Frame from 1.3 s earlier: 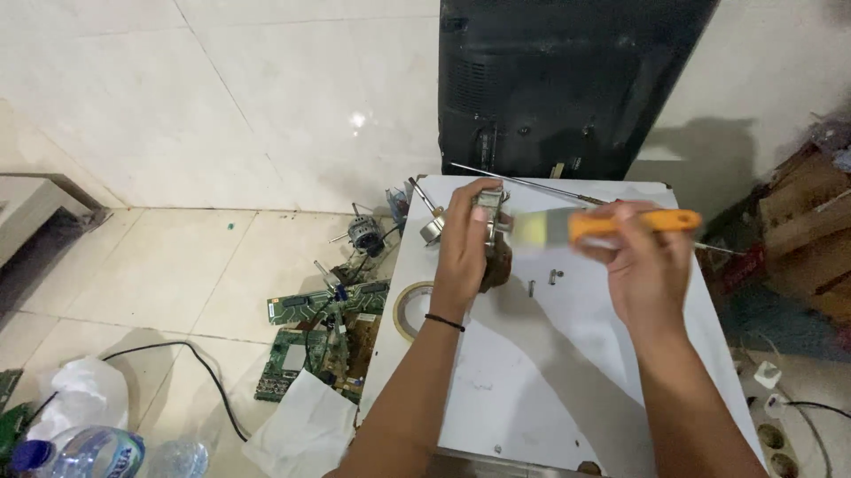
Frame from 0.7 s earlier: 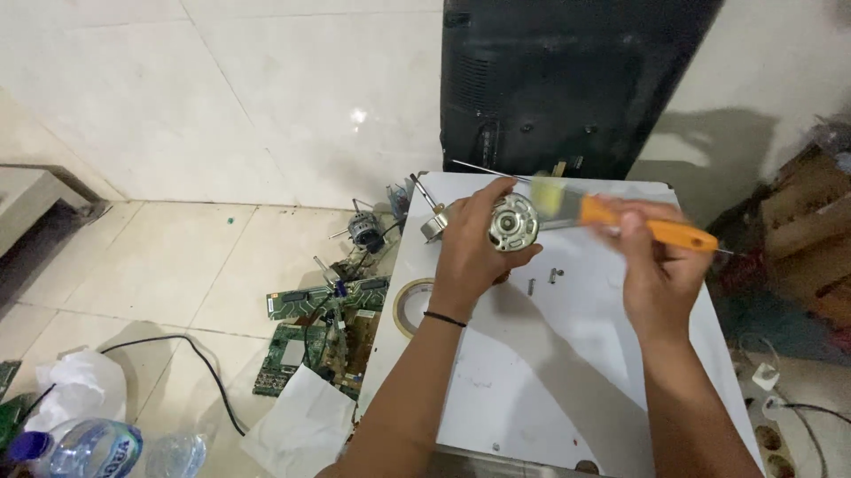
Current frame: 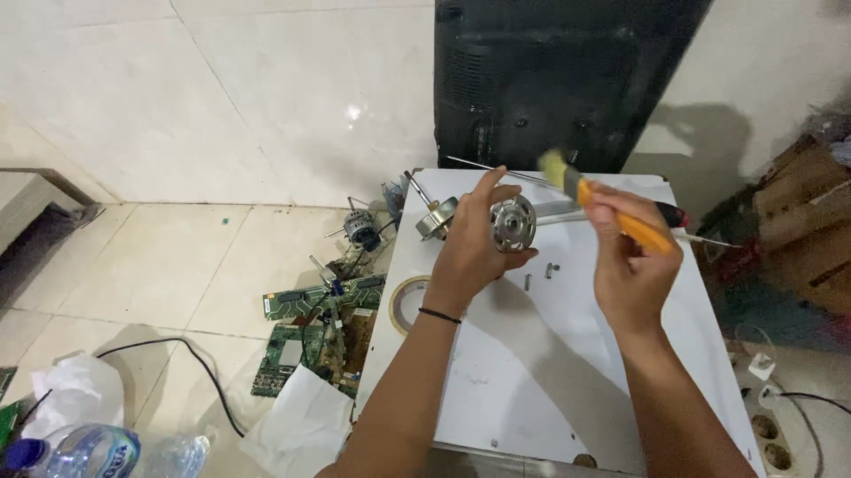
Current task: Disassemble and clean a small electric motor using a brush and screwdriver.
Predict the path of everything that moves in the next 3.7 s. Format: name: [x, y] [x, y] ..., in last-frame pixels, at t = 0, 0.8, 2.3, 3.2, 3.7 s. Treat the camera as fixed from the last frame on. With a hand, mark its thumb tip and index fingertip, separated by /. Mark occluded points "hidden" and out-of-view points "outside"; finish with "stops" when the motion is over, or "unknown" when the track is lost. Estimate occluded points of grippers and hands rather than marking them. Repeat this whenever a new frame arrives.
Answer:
orange-handled paintbrush: [608, 207] [588, 231] [623, 211] [582, 220] [580, 232]
round metal motor end cap: [511, 224] [503, 214] [492, 207] [502, 219] [497, 219]
left hand: [536, 253]/[502, 170] [527, 247]/[503, 168] [499, 211]/[481, 160] [479, 204]/[513, 178] [459, 201]/[502, 181]
right hand: [596, 204]/[592, 200] [611, 208]/[598, 210] [658, 194]/[647, 196] [575, 216]/[575, 208] [576, 233]/[575, 220]

